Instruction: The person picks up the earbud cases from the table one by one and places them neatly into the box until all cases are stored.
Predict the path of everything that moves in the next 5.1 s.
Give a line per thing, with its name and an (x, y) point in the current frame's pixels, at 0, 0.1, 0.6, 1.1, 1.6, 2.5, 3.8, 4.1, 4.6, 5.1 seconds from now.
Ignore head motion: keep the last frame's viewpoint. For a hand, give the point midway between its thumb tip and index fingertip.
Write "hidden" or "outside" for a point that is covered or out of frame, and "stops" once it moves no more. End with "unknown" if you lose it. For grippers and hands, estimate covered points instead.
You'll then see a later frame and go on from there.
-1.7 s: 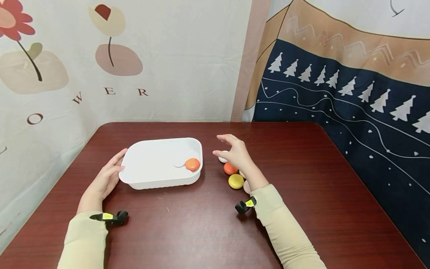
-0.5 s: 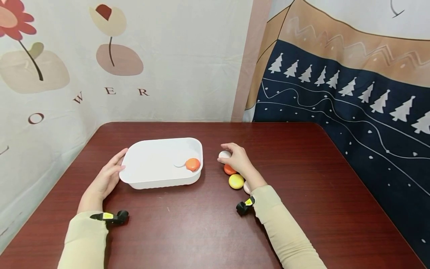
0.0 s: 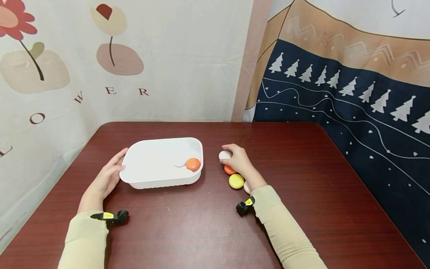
white round earbud case: (225, 156) (225, 156) (225, 156) (225, 155) (222, 152) (215, 149) (195, 158) (192, 160) (191, 170) (191, 170)
right hand: (215, 154) (215, 154) (216, 154) (216, 153) (213, 149) (205, 147) (185, 158) (182, 160) (182, 159) (186, 157)

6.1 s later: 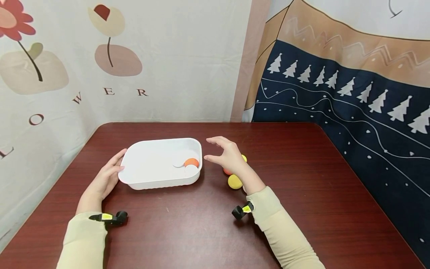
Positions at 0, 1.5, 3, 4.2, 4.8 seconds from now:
yellow round earbud case: (243, 159) (243, 159) (243, 159) (239, 159) (235, 154)
right hand: (200, 149) (223, 147) (231, 158) (230, 157) (226, 152)

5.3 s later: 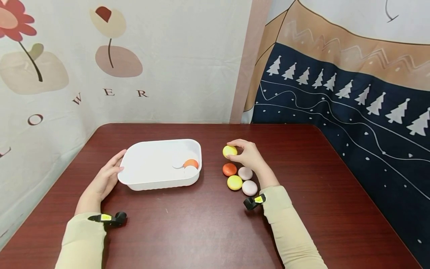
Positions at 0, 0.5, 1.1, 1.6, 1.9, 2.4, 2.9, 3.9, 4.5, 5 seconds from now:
yellow round earbud case: (230, 152) (221, 150) (209, 154) (197, 156) (190, 158) (180, 161) (176, 163) (158, 164) stops
right hand: (221, 151) (211, 149) (200, 153) (188, 156) (180, 158) (170, 161) (166, 163) (172, 163) (183, 164) (192, 163)

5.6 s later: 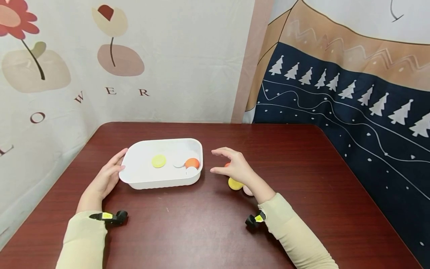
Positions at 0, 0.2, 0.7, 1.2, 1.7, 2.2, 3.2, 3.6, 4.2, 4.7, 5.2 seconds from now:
orange round earbud case: (229, 167) (229, 167) (229, 167) (229, 167) (229, 167) (231, 169) (231, 169) (230, 166) (226, 162) (216, 157) (204, 156)
right hand: (205, 162) (209, 163) (216, 165) (220, 165) (221, 166) (221, 167) (221, 167) (220, 165) (216, 161) (205, 155) (193, 156)

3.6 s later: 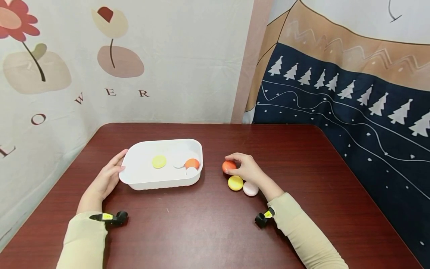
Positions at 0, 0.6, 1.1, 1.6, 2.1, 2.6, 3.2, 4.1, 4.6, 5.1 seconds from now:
orange round earbud case: (229, 167) (225, 162) (215, 157) (203, 156) (194, 159) (184, 163) (178, 166) (156, 177) stops
right hand: (219, 165) (215, 161) (205, 156) (193, 156) (184, 158) (174, 162) (168, 166) (170, 165) (175, 165) (184, 166)

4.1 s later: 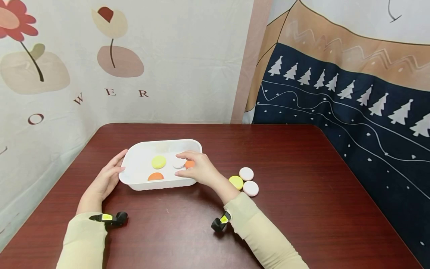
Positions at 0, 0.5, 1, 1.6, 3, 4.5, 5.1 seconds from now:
right hand: (170, 165) (175, 165) (184, 166) (195, 167) (225, 167) (238, 172) (238, 173)

